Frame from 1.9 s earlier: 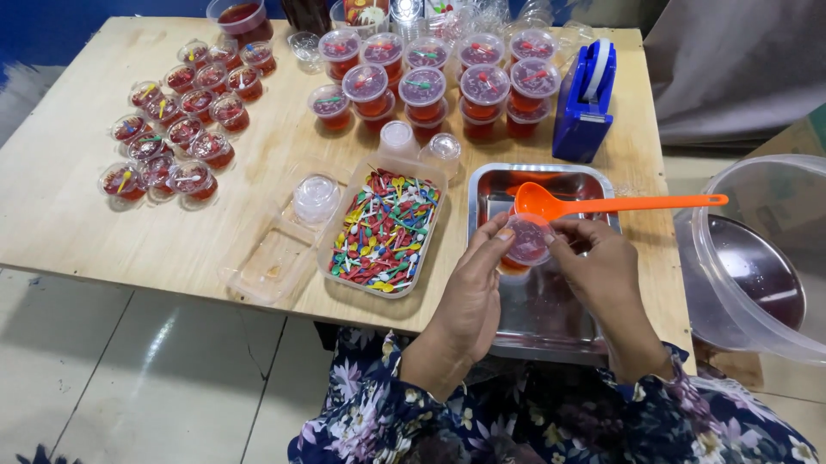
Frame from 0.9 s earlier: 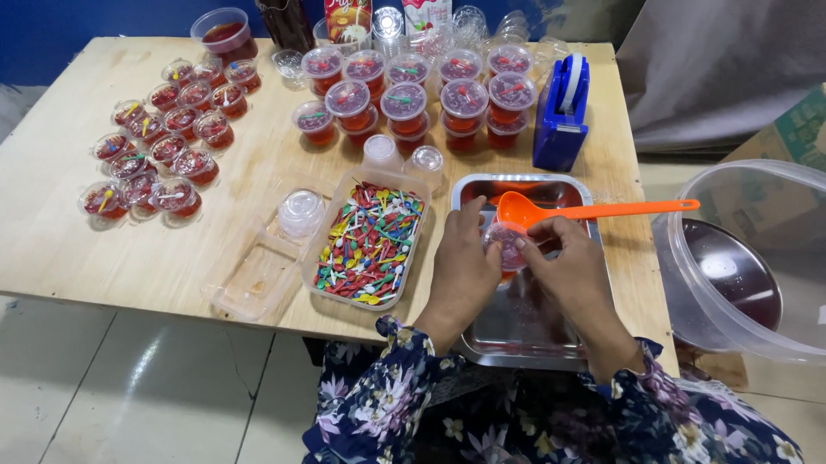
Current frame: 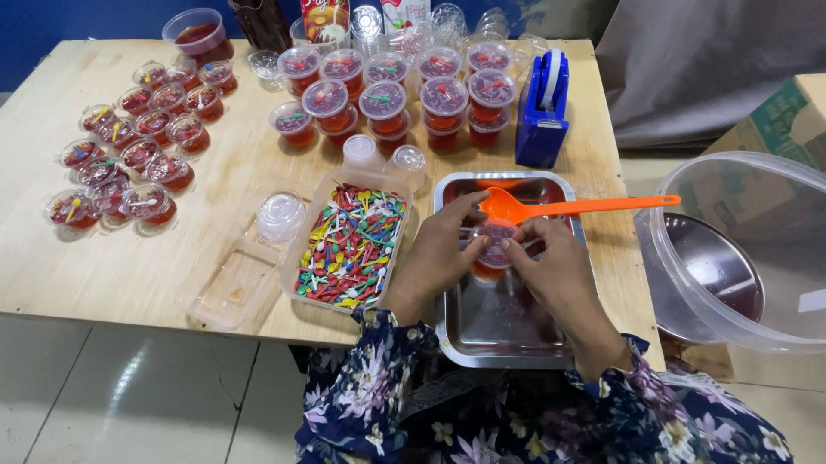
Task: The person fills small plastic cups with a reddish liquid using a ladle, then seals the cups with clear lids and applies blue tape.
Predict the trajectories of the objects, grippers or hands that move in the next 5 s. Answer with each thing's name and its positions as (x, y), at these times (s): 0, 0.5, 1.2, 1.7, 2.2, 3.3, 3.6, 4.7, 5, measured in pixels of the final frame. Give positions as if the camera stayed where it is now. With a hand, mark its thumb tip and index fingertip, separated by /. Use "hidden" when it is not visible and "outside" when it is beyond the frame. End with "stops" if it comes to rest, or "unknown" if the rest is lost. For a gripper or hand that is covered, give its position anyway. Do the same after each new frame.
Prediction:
left hand: (485, 241)/(488, 192) (496, 245)/(484, 202) (486, 241)/(478, 208) (499, 255)/(482, 211) (486, 247)/(479, 204) (487, 247)/(479, 205) (479, 237)/(473, 202) (478, 243)/(472, 202) (476, 236)/(470, 207)

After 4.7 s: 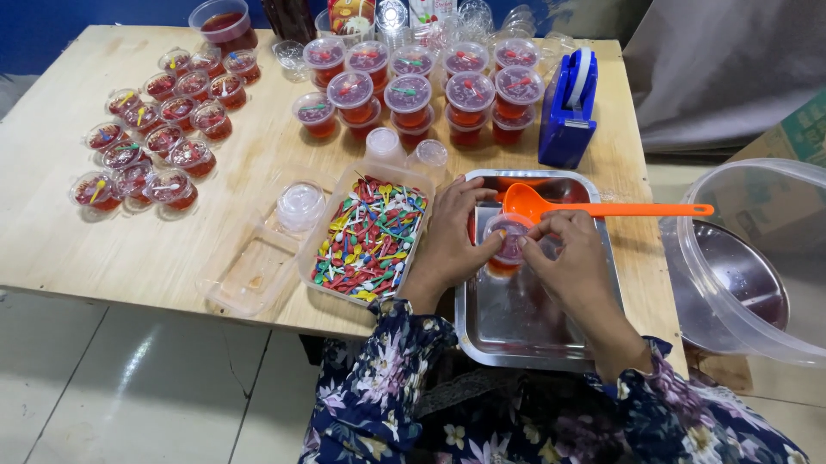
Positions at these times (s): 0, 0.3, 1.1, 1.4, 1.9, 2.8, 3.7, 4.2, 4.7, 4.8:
left hand: (501, 239)/(496, 197) (499, 231)/(494, 202) (504, 245)/(498, 202) (498, 232)/(494, 200) (505, 243)/(497, 214) (374, 234)/(370, 222) (373, 237)/(371, 231) (484, 234)/(490, 228) (493, 232)/(497, 227) (492, 234)/(498, 227)
right hand: (522, 243)/(530, 242) (521, 240)/(528, 240) (520, 241)/(526, 238) (516, 245)/(523, 242) (517, 236)/(524, 228) (446, 239)/(442, 229) (394, 223)/(389, 219) (511, 228)/(507, 220) (516, 231)/(512, 224) (517, 231)/(514, 224)

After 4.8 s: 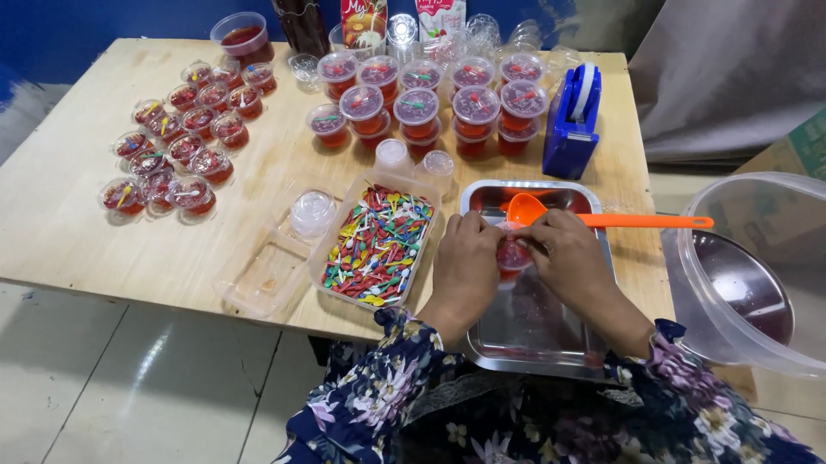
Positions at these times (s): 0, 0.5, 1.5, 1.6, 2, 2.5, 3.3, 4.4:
piece of clear tape: hidden hidden hidden hidden hidden (575, 126) (567, 140) (568, 147)
left hand: (496, 244)/(502, 238) (495, 218)/(495, 210) (566, 119)/(563, 132) (565, 119)/(566, 131) (563, 118)/(566, 125) (559, 129)/(561, 135) (556, 143)/(560, 149) (555, 145)/(557, 153)
right hand: (521, 242)/(518, 234) (559, 234)/(557, 220) (577, 126)/(581, 131) (575, 124)/(580, 129) (575, 116)/(580, 124) (574, 126)/(578, 136) (572, 145)/(570, 146) (574, 149)/(572, 149)

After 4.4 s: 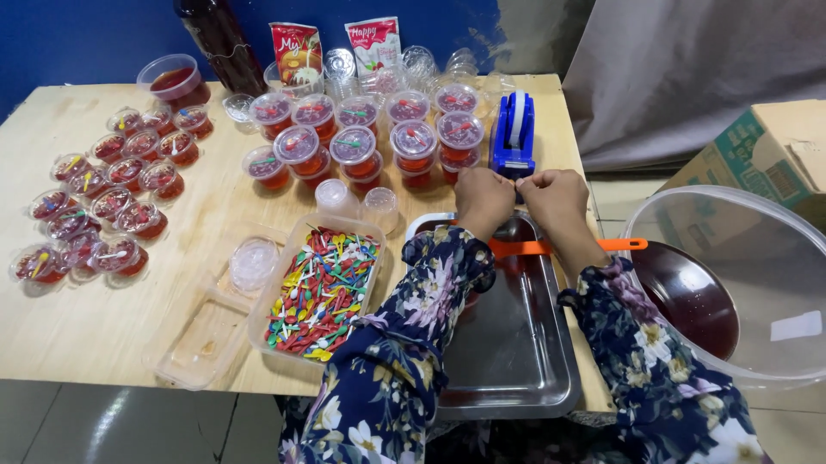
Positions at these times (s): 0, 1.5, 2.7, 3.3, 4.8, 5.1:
lidded plastic cup of red liquid: (468, 295) (468, 295) (456, 285) stops
tiny red plastic spoon: (453, 295) (453, 295) (450, 281) stops
piece of clear tape: (515, 183) (444, 269) (446, 267) (451, 262) stops
left hand: (501, 184)/(505, 191) (435, 287)/(431, 279) (434, 301)/(446, 283) (431, 278)/(447, 269) (430, 260)/(452, 269) (434, 261)/(452, 277)
right hand: (522, 184)/(521, 183) (458, 261)/(456, 257) (453, 265)/(455, 256) (454, 254)/(456, 245) (456, 261)/(455, 236) (454, 258)/(456, 237)

